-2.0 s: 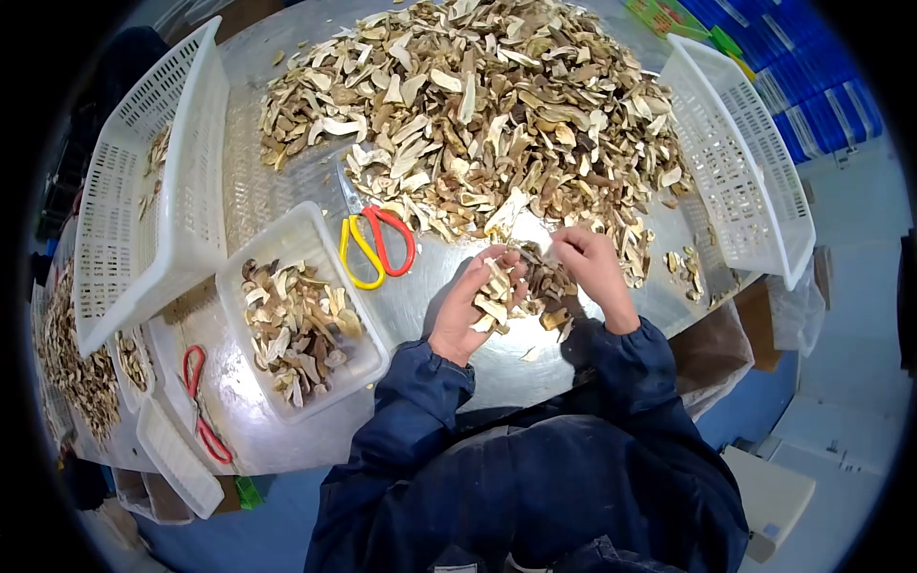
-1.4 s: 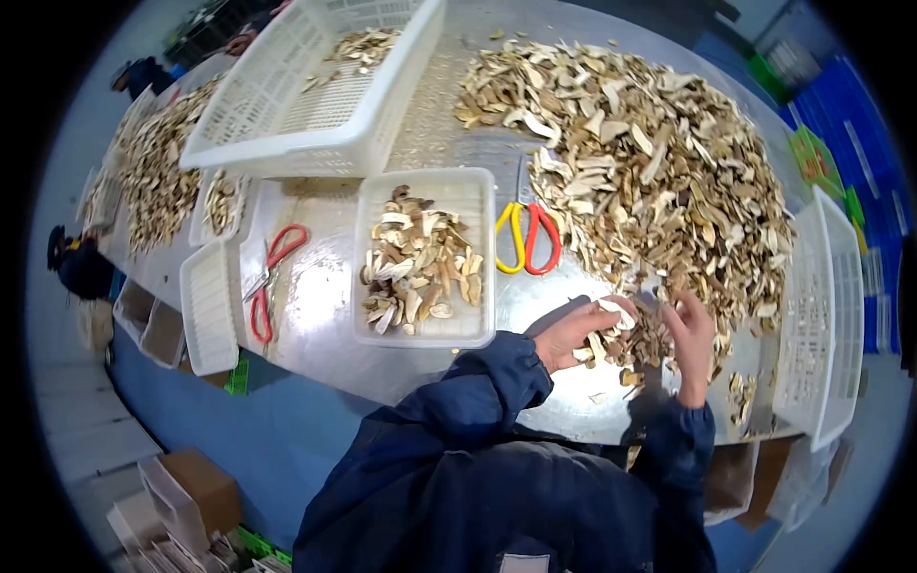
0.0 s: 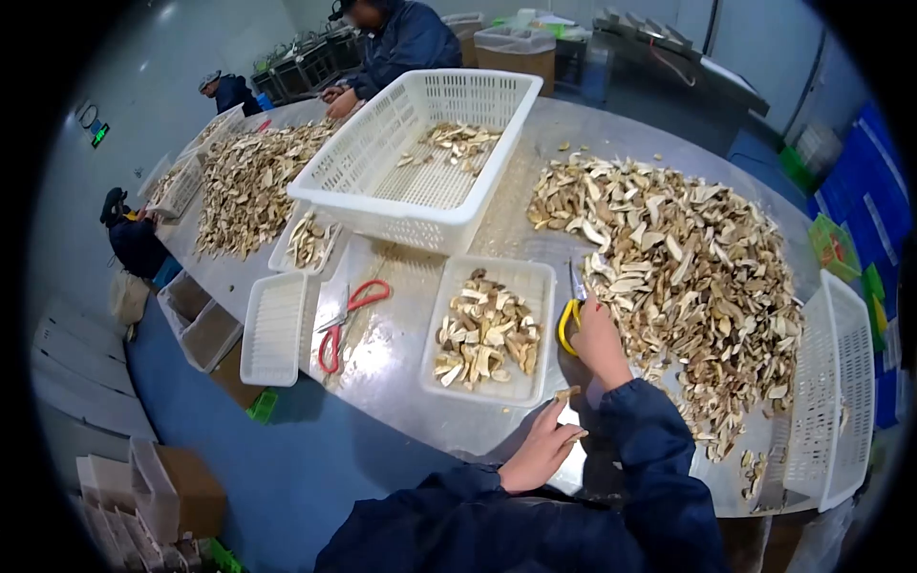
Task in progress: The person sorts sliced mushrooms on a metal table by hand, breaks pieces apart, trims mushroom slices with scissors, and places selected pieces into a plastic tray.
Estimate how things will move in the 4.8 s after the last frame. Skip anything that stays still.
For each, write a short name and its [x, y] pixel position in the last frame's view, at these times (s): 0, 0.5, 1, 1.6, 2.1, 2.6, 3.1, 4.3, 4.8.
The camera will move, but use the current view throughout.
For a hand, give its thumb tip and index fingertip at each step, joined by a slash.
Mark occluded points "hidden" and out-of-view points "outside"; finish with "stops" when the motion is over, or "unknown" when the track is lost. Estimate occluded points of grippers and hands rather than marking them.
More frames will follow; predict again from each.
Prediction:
red and yellow handled scissors: [576, 304] [717, 428] [655, 503] [633, 507] [630, 508] [684, 505] [721, 496] [718, 489] [681, 494]
broad dried mushroom slice: [567, 394] [633, 397] [669, 437] [641, 451] [623, 464] hidden hidden hidden hidden
small dried mushroom slice: hidden hidden hidden hidden hidden hidden hidden [722, 428] [690, 453]
left hand: [570, 443]/[581, 430] [630, 420]/[634, 408] [669, 445]/[670, 443] [642, 459]/[638, 467] [621, 461]/[620, 468] [616, 431]/[629, 407] [712, 434]/[715, 429] [724, 435]/[719, 437] [696, 448]/[693, 449]
right hand: [582, 328]/[592, 298] [715, 434]/[704, 407] [643, 515]/[669, 490] [624, 518]/[642, 506] [624, 520]/[639, 505] [693, 505]/[672, 514] [729, 490]/[726, 476] [720, 482]/[725, 472] [679, 501]/[694, 488]

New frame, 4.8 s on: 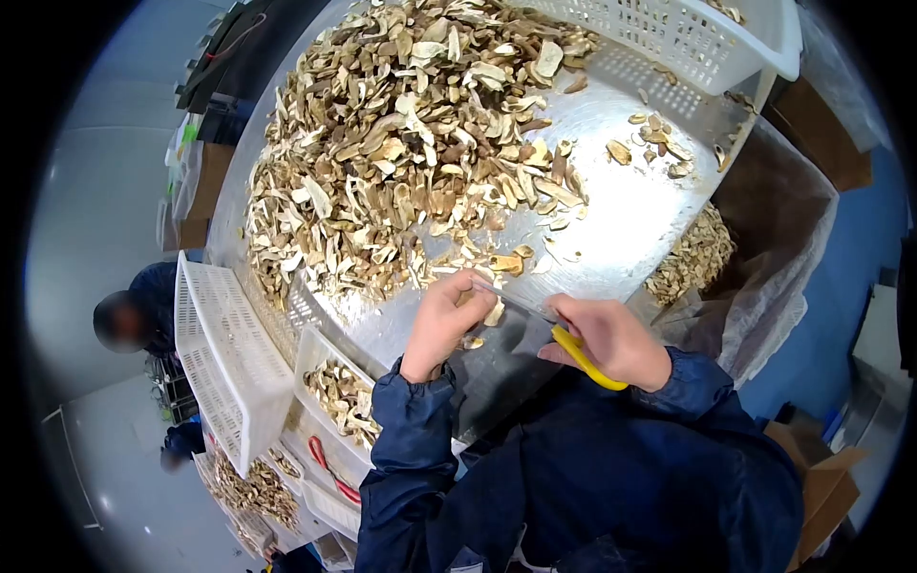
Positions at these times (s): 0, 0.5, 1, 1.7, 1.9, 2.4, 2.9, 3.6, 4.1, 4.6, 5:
red and yellow handled scissors: [559, 329] [589, 228] [580, 232] [523, 349] [512, 364] [507, 374] [660, 187] [603, 197] stops
thin dried mushroom slice: hidden [473, 200] [470, 212] [449, 314] [444, 333] [443, 348] [394, 324] hidden hidden hidden hidden
left hand: [489, 295]/[491, 297] [460, 207]/[465, 204] [459, 212]/[454, 202] [446, 317]/[450, 311] [445, 335]/[448, 334] [432, 347]/[440, 349] [378, 302]/[385, 297] [430, 239]/[426, 240] [439, 219]/[432, 189] [412, 256]/[418, 250] [432, 243]/[423, 239]
right hand: [551, 352]/[554, 315] [579, 226]/[557, 223] [570, 234]/[551, 229] [512, 378]/[524, 322] [504, 391]/[517, 350] [497, 393]/[513, 371] [662, 168]/[638, 157] [594, 188]/[574, 176] stops

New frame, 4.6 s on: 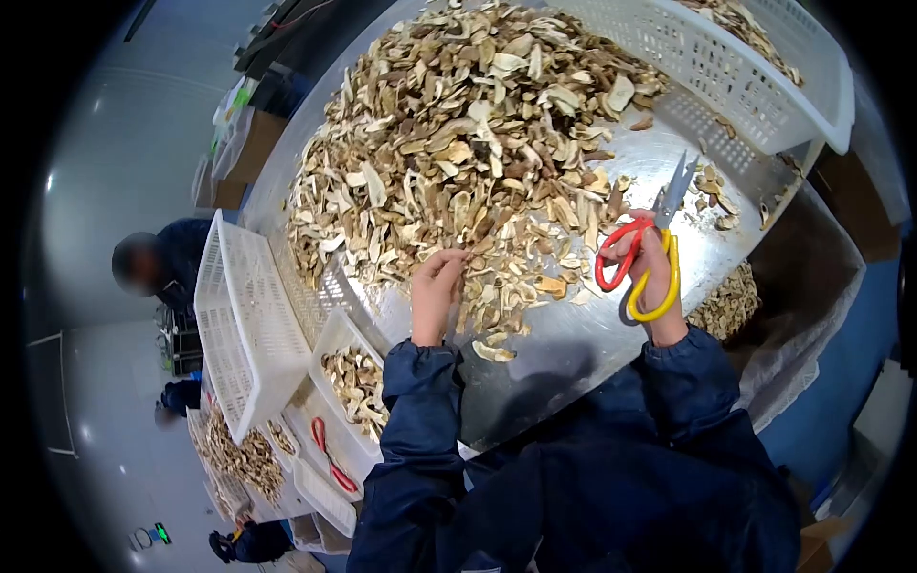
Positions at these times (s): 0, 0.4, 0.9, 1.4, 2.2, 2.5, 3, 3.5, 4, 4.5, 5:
red and yellow handled scissors: [653, 236] [651, 234] [652, 235] [651, 237] [654, 239] [651, 241] [629, 325] [538, 373] [520, 392] [521, 385] [591, 300]
small bunch of mushroom pieces: hidden hidden [428, 284] [475, 266] [476, 241] [462, 251] [448, 283] [431, 326] [427, 350] [421, 347] [341, 404]
left hand: [461, 261]/[468, 256] [483, 252]/[474, 246] [431, 286]/[433, 274] [481, 270]/[473, 259] [486, 242]/[474, 239] [477, 250]/[472, 251] [485, 244]/[474, 237] [445, 321]/[444, 312] [445, 351]/[444, 346] [434, 351]/[437, 347] [341, 392]/[336, 384]
right hand: [649, 227]/[631, 211] [649, 226]/[629, 211] [649, 226]/[630, 212] [649, 226]/[630, 212] [651, 226]/[631, 211] [641, 237]/[627, 220] [611, 334]/[602, 307] [521, 399]/[528, 358] [507, 414]/[511, 383] [508, 407]/[516, 384] [590, 299]/[572, 272]

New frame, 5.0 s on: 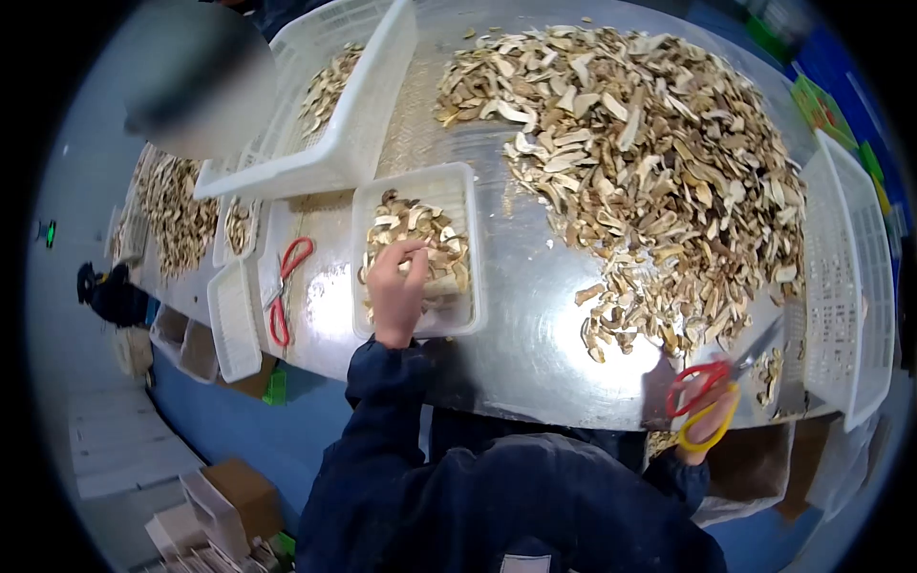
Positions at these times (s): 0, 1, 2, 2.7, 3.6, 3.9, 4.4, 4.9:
red and yellow handled scissors: [721, 384] [750, 383] [655, 404] [634, 401] [676, 394] [673, 391] [672, 391] [660, 397]
small bunch of pale mushroom slices: hidden hidden [654, 318] [563, 327] [554, 266] [607, 274] [613, 281] [618, 289]
left hand: [423, 254]/[421, 240] [583, 237]/[590, 225] [657, 317]/[653, 303] [566, 306]/[563, 310] [575, 248]/[573, 248] [616, 283]/[611, 267] [607, 286]/[607, 278] [626, 296]/[619, 285]
right hand: [733, 386]/[714, 353] [758, 384]/[749, 358] [631, 419]/[663, 378] [629, 405]/[616, 400] [682, 397]/[654, 377] [675, 398]/[651, 378] [671, 399]/[652, 378] unknown

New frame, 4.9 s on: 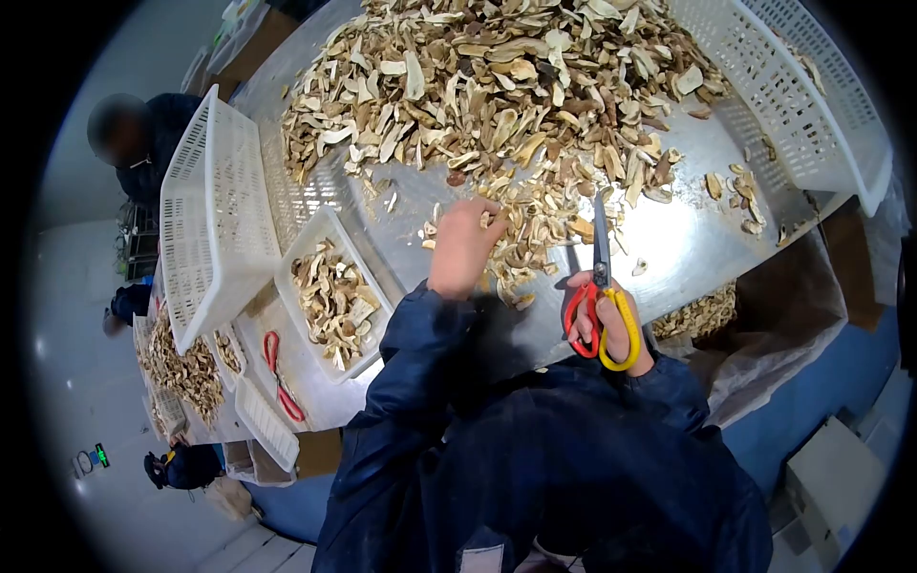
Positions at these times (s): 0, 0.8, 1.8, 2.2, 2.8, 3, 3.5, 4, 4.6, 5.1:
red and yellow handled scissors: [587, 302] [563, 326] [585, 326] [596, 283] [597, 283] [594, 282] [560, 322] [588, 300] [561, 332] [609, 275]
small bunch of pale mushroom slices: [489, 219] [464, 248] [449, 259] [445, 262] [436, 264] [427, 266] [444, 271] [462, 278] [486, 287] hidden
left hand: [499, 221]/[490, 215] [457, 248]/[460, 239] [424, 288]/[430, 281] [454, 275]/[444, 256] [445, 262]/[439, 252] [435, 269]/[444, 259] [451, 279]/[459, 266] [447, 250]/[451, 236] [481, 300]/[496, 288] [349, 295]/[328, 272]

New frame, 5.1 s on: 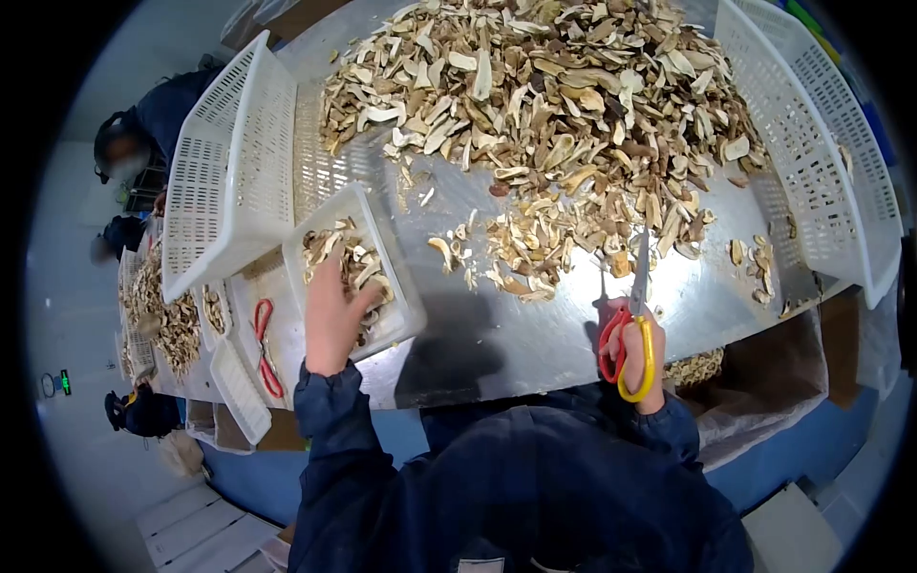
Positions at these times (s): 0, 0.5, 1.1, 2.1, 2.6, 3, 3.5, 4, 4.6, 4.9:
red and yellow handled scissors: [635, 318] [646, 323] [643, 321] [643, 319] [642, 322] [634, 330] [523, 357] [516, 347] stops
few dried mushroom bits: hidden hidden hidden hidden hidden [468, 173] [500, 261] [528, 298] [527, 301] [529, 286]
left hand: [369, 283]/[352, 254] [502, 192]/[489, 187] [483, 161]/[480, 162] [481, 144]/[484, 141] [487, 180]/[483, 171] [479, 179]/[479, 173] [507, 217]/[510, 219] [553, 263]/[578, 271] [559, 281]/[571, 298] [552, 261]/[576, 255]
right hand: [622, 325]/[610, 310] [638, 324]/[622, 306] [638, 326]/[625, 307] [638, 326]/[625, 307] [636, 326]/[623, 305] [607, 334]/[607, 314] [550, 361]/[555, 342] [633, 231]/[641, 236] [606, 229]/[606, 219] [614, 240]/[597, 238]

